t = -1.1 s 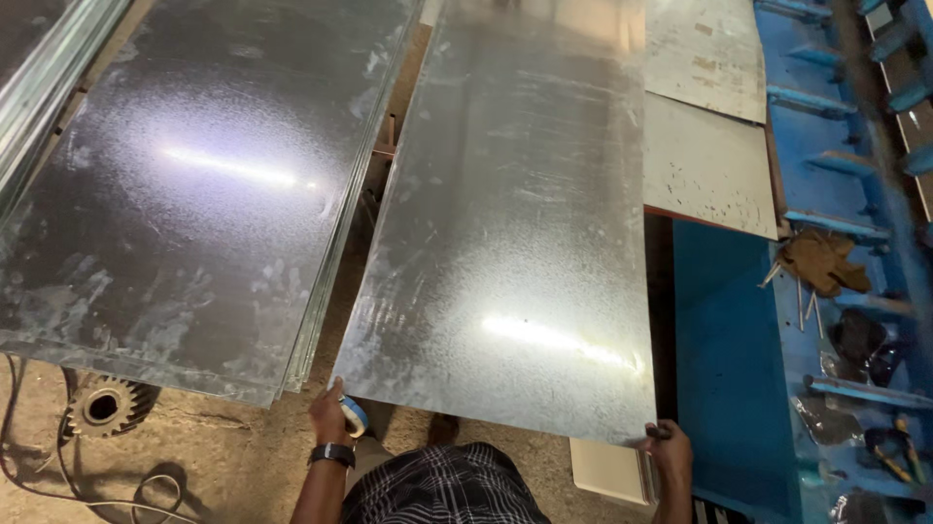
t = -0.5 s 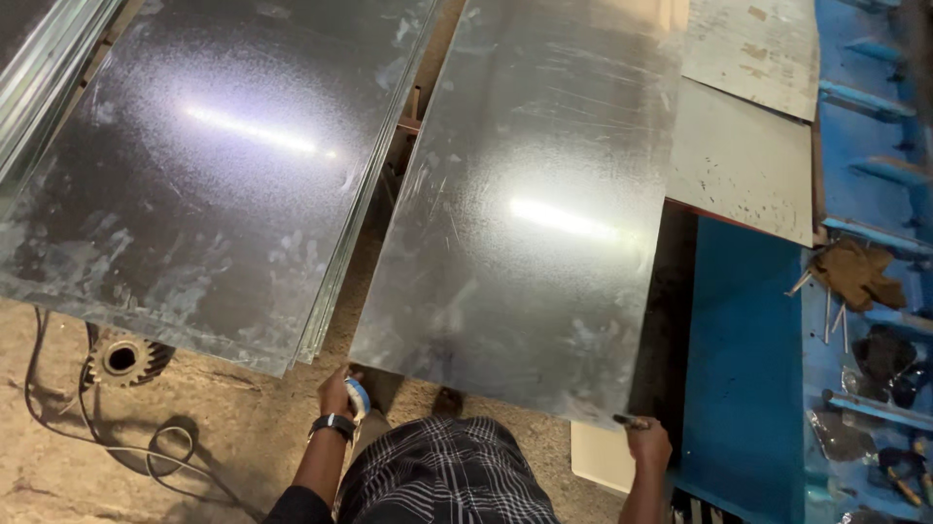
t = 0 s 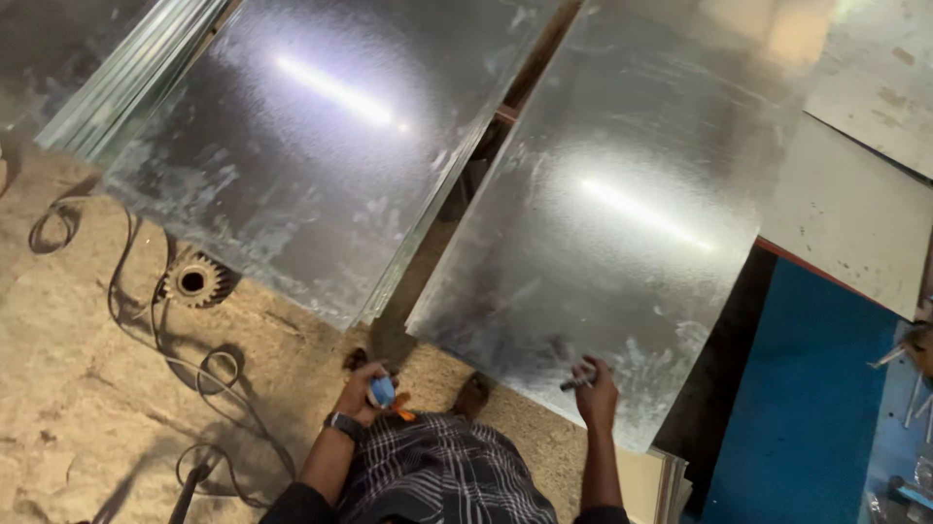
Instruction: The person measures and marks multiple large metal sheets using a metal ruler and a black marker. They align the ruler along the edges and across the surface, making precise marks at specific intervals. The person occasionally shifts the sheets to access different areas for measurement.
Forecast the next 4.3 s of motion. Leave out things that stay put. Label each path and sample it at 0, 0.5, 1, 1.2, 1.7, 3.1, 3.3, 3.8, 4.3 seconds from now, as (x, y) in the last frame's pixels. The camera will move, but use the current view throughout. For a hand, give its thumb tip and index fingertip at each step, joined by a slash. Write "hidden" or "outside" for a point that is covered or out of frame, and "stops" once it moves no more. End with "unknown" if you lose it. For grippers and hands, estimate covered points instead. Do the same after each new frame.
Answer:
large galvanized metal sheet: (328, 146) (328, 146) (315, 145) (351, 138) (297, 112) (330, 108) (326, 114) (329, 109) (293, 91)
blue tape measure with orange strap: (380, 392) (238, 322) (185, 293) (181, 285) (114, 228) (148, 252) (175, 236) (249, 247) (313, 246)
black marker: (579, 381) (405, 307) (410, 314) (412, 325) (388, 326) (416, 328) (422, 327) (411, 330) (357, 269)
left hand: (384, 362)/(387, 358) (240, 288)/(242, 289) (179, 254)/(180, 256) (177, 241)/(178, 247) (112, 181)/(121, 192) (153, 218)/(162, 223) (183, 213)/(187, 211) (262, 240)/(267, 226) (308, 262)/(326, 231)
right hand: (573, 366)/(584, 356) (399, 293)/(402, 287) (404, 312)/(420, 307) (402, 319)/(422, 319) (382, 324)/(395, 322) (412, 325)/(422, 325) (415, 324)/(426, 326) (416, 324)/(420, 324) (356, 273)/(371, 263)

